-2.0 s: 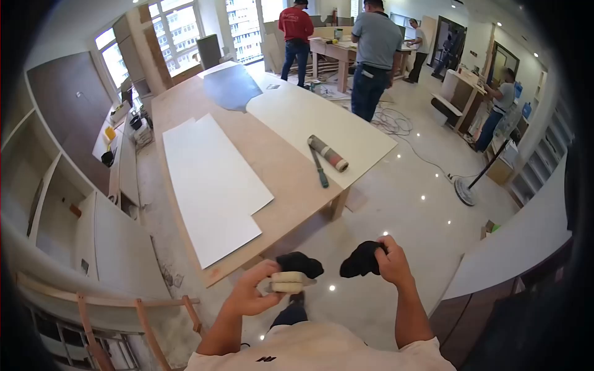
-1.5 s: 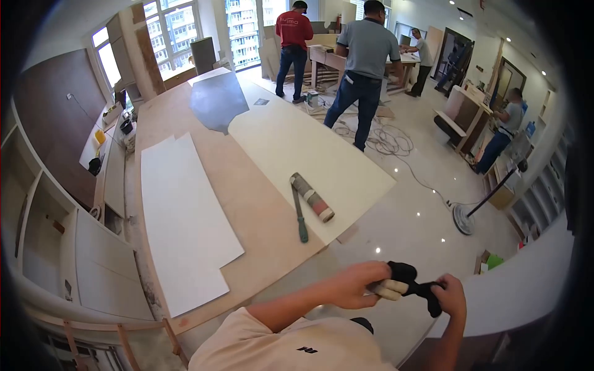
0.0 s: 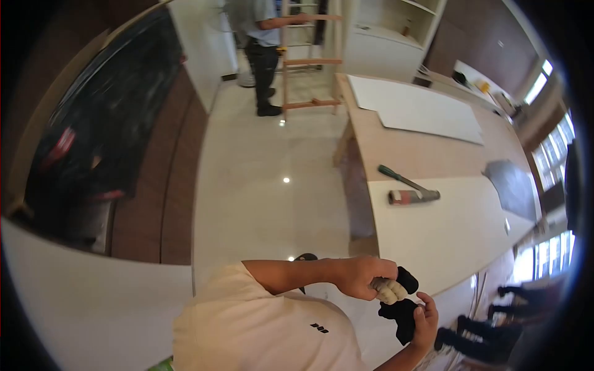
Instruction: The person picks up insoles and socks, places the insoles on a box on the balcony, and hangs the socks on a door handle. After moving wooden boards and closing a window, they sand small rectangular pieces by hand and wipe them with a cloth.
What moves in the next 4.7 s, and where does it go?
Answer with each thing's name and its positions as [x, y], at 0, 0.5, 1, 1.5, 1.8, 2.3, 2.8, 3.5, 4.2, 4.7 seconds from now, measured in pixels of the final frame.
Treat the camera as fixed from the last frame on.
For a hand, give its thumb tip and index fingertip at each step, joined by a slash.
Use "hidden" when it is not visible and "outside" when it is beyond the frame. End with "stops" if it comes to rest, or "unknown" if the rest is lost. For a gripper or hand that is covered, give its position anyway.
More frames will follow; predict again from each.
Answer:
gray insole: [393, 288] [271, 288] [192, 297] [123, 240] [120, 239] [133, 253] [140, 254] [137, 245] [160, 235] [159, 235]
gray insole: [386, 296] [270, 297] [198, 309] hidden hidden hidden hidden [140, 245] [164, 216] [162, 218]
black sock: [406, 279] [280, 275] [222, 269] [168, 241] [159, 227] [156, 205] [155, 211] [153, 239] [174, 210] [170, 207]
black sock: [401, 318] [304, 289] [231, 266] [173, 234] [164, 218] [162, 203] [160, 208] [159, 237] [175, 209] [172, 206]
brown wooden drawer: [144, 190] [144, 190] [144, 190] [144, 211] [141, 212] [158, 212] [153, 207] [164, 196] stops
left hand: [373, 293]/[388, 284] [257, 298]/[265, 288] [193, 295]/[187, 283] [125, 243]/[119, 239] [122, 242]/[117, 239] [128, 242]/[120, 233] [134, 246]/[127, 242] [145, 245]/[136, 245] [153, 242]/[158, 241] [155, 243]/[158, 242]
right hand: [417, 307]/[419, 296] [291, 276]/[291, 268] [224, 257]/[224, 254] [165, 224]/[169, 222] [156, 208]/[160, 209] [148, 198]/[152, 196] [148, 198]/[148, 200] [154, 245]/[149, 234] [157, 194]/[158, 199] [151, 199]/[153, 203]

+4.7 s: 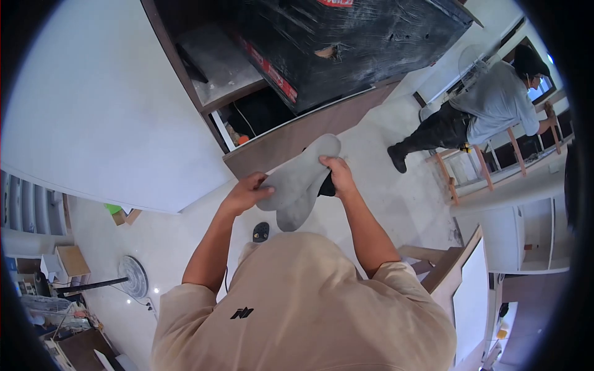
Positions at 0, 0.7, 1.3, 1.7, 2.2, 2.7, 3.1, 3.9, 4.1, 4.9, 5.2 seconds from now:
gray insole: [283, 184] [230, 166] [256, 155] [253, 151] [252, 149] [244, 142] [222, 154] [247, 132] [239, 136] [241, 125] [259, 158]
gray insole: [308, 183] [298, 176] [346, 184] [373, 189] [373, 196] [343, 183] [303, 156] [311, 181] [317, 181] [318, 170] [348, 172]
black sock: [327, 186] [311, 176] [358, 193] [381, 202] [379, 212] [347, 199] [312, 174] [305, 198] [307, 199] [316, 189] [350, 190]
black sock: [329, 189] [314, 178] [358, 196] [380, 205] [378, 215] [344, 203] [318, 177] [313, 199] [316, 200] [320, 194] [350, 193]
brown wooden drawer: [304, 133] [304, 133] [304, 133] [304, 133] [304, 133] [304, 133] [304, 133] [281, 122] [279, 121] [289, 118] [289, 118]
left hand: [272, 187]/[272, 184] [229, 171]/[232, 165] [254, 158]/[255, 153] [248, 154]/[250, 150] [248, 152]/[250, 145] [240, 145]/[241, 141] [220, 155]/[221, 154] [237, 137]/[233, 131] [236, 135]/[233, 131] [235, 126]/[231, 117] [254, 160]/[254, 151]
right hand: [323, 158]/[315, 158] [301, 149]/[300, 154] [359, 169]/[354, 171] [387, 179]/[382, 181] [389, 185]/[384, 188] [365, 174]/[360, 176] [332, 145]/[324, 145] [335, 179]/[330, 179] [340, 184]/[335, 183] [341, 168]/[337, 170] [364, 167]/[359, 174]

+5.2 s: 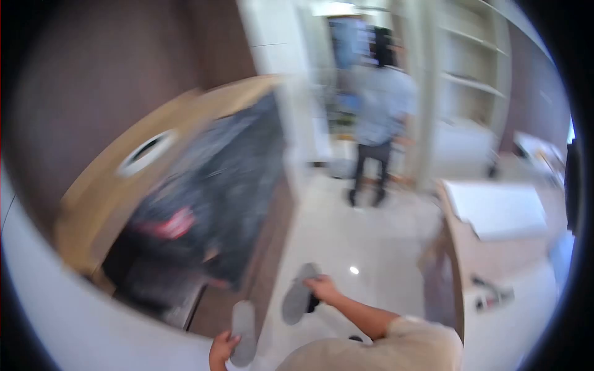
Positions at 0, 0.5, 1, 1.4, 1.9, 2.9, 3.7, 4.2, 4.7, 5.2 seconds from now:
gray insole: [243, 333] [331, 337] outside hidden hidden hidden hidden hidden hidden hidden
gray insole: [300, 294] [350, 350] outside hidden hidden hidden hidden hidden hidden hidden
black sock: [313, 301] [354, 360] outside hidden hidden hidden hidden hidden hidden hidden
black sock: [315, 303] [350, 363] outside hidden hidden hidden hidden hidden hidden hidden
left hand: [240, 337]/[237, 331] [324, 337]/[335, 330] outside unknown
right hand: [305, 282]/[308, 287] [364, 341]/[361, 339] outside unknown

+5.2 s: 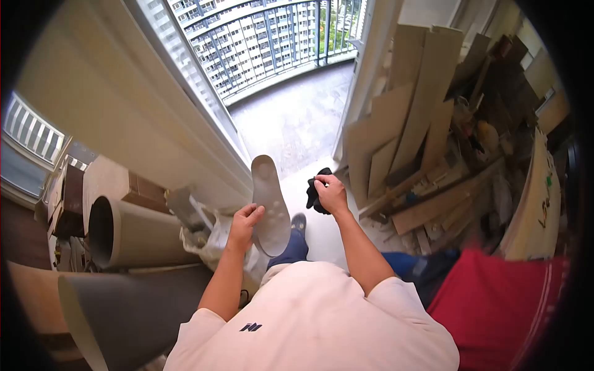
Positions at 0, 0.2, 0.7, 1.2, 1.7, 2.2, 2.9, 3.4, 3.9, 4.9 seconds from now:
gray insole: [269, 206] [268, 131] [270, 67] [287, 56] [301, 50] [307, 45] [299, 34] [313, 34] [334, 33] [393, 25]
gray insole: [261, 206] [261, 149] [264, 67] [281, 57] [312, 56] [320, 55] [320, 47] [326, 39] [347, 39] [403, 39]
black sock: [317, 193] [303, 140] [293, 70] [296, 65] [312, 63] [318, 62] [321, 53] [327, 46] [344, 42] [401, 41]
black sock: [323, 198] [309, 142] [296, 73] [296, 66] [312, 64] [319, 64] [322, 53] [330, 45] [345, 43] [401, 41]
left hand: [263, 208]/[266, 207] [264, 136]/[265, 137] [267, 69]/[267, 72] [282, 58]/[282, 61] [298, 53]/[297, 57] [305, 49]/[304, 51] [295, 37]/[294, 34] [311, 34]/[311, 36] [330, 34]/[330, 35] [388, 25]/[390, 26]
right hand: [317, 181]/[317, 178] [307, 127]/[305, 125] [287, 60]/[290, 65] [292, 57]/[293, 61] [316, 55]/[315, 59] [322, 55]/[322, 61] [325, 46]/[323, 50] [327, 39]/[325, 42] [348, 37]/[347, 43] [406, 39]/[405, 42]

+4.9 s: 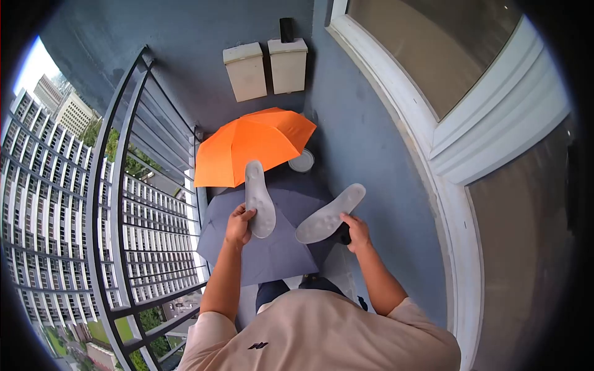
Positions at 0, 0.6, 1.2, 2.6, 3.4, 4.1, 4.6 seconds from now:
gray insole: [259, 199] [207, 207] [232, 87] [235, 49] stops
gray insole: [329, 215] [332, 210] [299, 149] [275, 118] [253, 73] [239, 52] [239, 54]
black sock: [344, 236] [322, 239] [307, 167] [274, 127] [260, 102] [282, 126] [271, 106]
black sock: [347, 237] [329, 239] [309, 168] [276, 128] [264, 105] [287, 128] [274, 109]
left hand: [253, 211]/[256, 205] [204, 216]/[207, 212] [219, 95]/[222, 91] [237, 78]/[235, 77] [243, 76]/[245, 74] [233, 55]/[234, 58] [249, 78]/[253, 81]
right hand: [344, 215]/[340, 216] [344, 210]/[340, 209] [313, 147]/[309, 149] [282, 114]/[281, 120] [270, 97]/[271, 101] [295, 120]/[296, 125] [273, 107]/[275, 105]

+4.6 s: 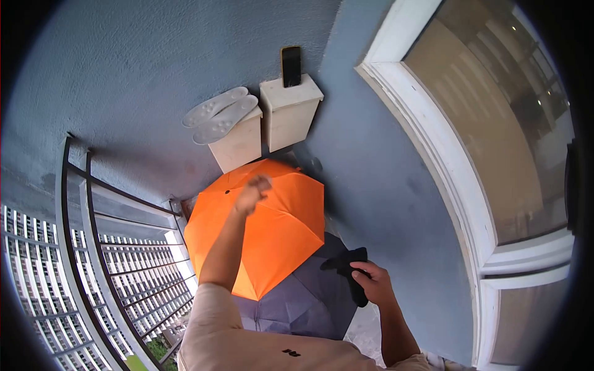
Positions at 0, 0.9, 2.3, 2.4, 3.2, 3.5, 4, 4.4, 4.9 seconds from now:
black sock: [348, 269] [423, 342] outside outside outside outside hidden hidden hidden
black sock: [356, 277] [445, 356] outside outside outside hidden hidden hidden hidden
left hand: [266, 181]/[268, 177] [400, 337]/[402, 333] outside outside outside outside unknown
right hand: [355, 273]/[352, 265] [451, 349]/[452, 340] outside outside outside unknown

